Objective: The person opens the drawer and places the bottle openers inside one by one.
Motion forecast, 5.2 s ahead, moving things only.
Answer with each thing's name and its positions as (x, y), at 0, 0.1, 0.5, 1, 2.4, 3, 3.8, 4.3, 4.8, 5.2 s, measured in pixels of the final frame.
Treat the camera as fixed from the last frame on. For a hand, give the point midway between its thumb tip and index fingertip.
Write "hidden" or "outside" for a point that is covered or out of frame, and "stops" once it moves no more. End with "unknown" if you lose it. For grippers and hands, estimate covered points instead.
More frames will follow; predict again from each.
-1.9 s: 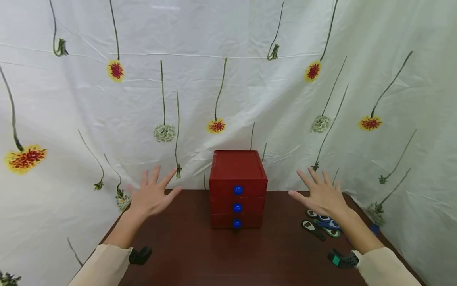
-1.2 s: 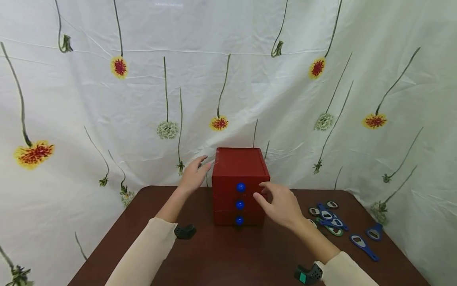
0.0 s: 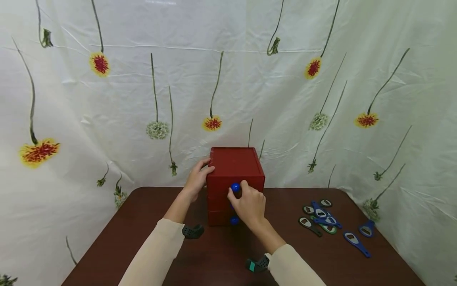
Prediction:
red drawer with blue knob: (236, 187) (236, 187) (236, 190) (237, 196) (237, 205) stops
right hand: (227, 191) (226, 192) (226, 197) (228, 206) (229, 221) (229, 228) (228, 228) (228, 229) (228, 230) (231, 228)

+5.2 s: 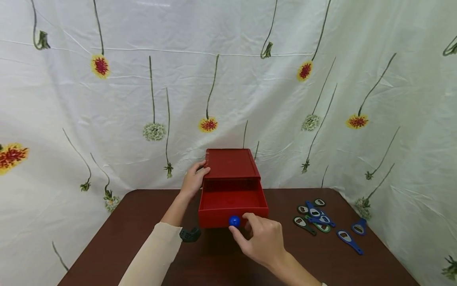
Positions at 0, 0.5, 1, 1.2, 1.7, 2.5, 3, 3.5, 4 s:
black bottle opener: (304, 225) (304, 225) (304, 225) (304, 225) (304, 225) (301, 223) (301, 222) (300, 221) (295, 212)
right hand: (228, 224) (261, 195) (276, 189) (281, 193) (288, 208) (287, 219) (287, 220) (285, 217) (280, 209)

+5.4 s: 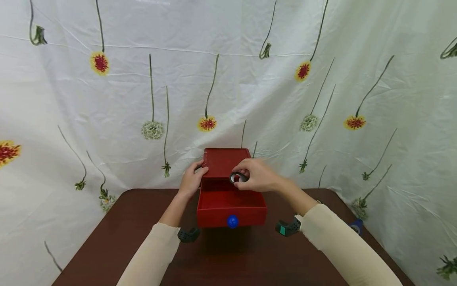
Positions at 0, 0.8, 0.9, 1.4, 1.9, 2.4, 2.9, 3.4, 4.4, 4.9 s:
black bottle opener: (239, 178) (214, 194) (214, 194) (211, 198) (210, 198) (216, 200) stops
right hand: (225, 178) (200, 193) (200, 194) (198, 200) (197, 198) (201, 192) (215, 180) (239, 174) (282, 180) (290, 194)

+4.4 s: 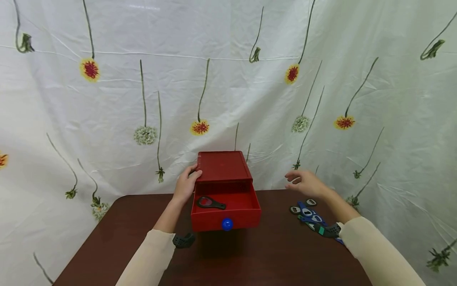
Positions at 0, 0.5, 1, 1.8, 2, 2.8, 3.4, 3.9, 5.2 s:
blue bottle opener: (305, 211) (305, 211) (305, 211) (305, 211) (305, 211) (304, 208) (303, 207) (297, 199) (264, 176)
right hand: (275, 181) (283, 194) (289, 207) (300, 220) (301, 215) (296, 209) (298, 209) (290, 201) (259, 179)

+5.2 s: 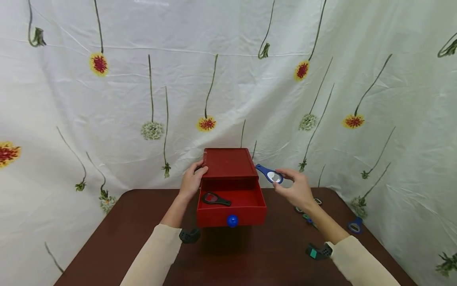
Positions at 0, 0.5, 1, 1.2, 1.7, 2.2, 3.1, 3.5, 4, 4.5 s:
blue bottle opener: (271, 175) (245, 181) (234, 187) (232, 189) (229, 193) stops
right hand: (265, 177) (241, 182) (229, 187) (227, 190) (226, 197) (224, 196) (231, 186) (247, 183) (268, 184) (290, 192)

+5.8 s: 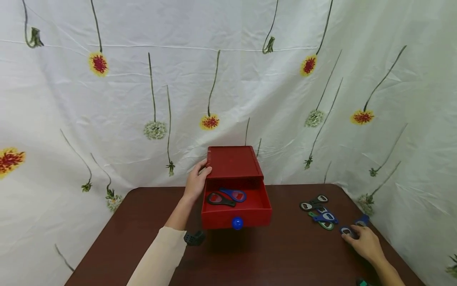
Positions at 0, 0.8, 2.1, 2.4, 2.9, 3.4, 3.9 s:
blue bottle opener: (348, 233) (348, 230) (296, 187) (283, 184) (258, 185) (243, 194) (238, 206)
right hand: (335, 230) (334, 227) (281, 187) (268, 183) (244, 185) (228, 194) (226, 206)

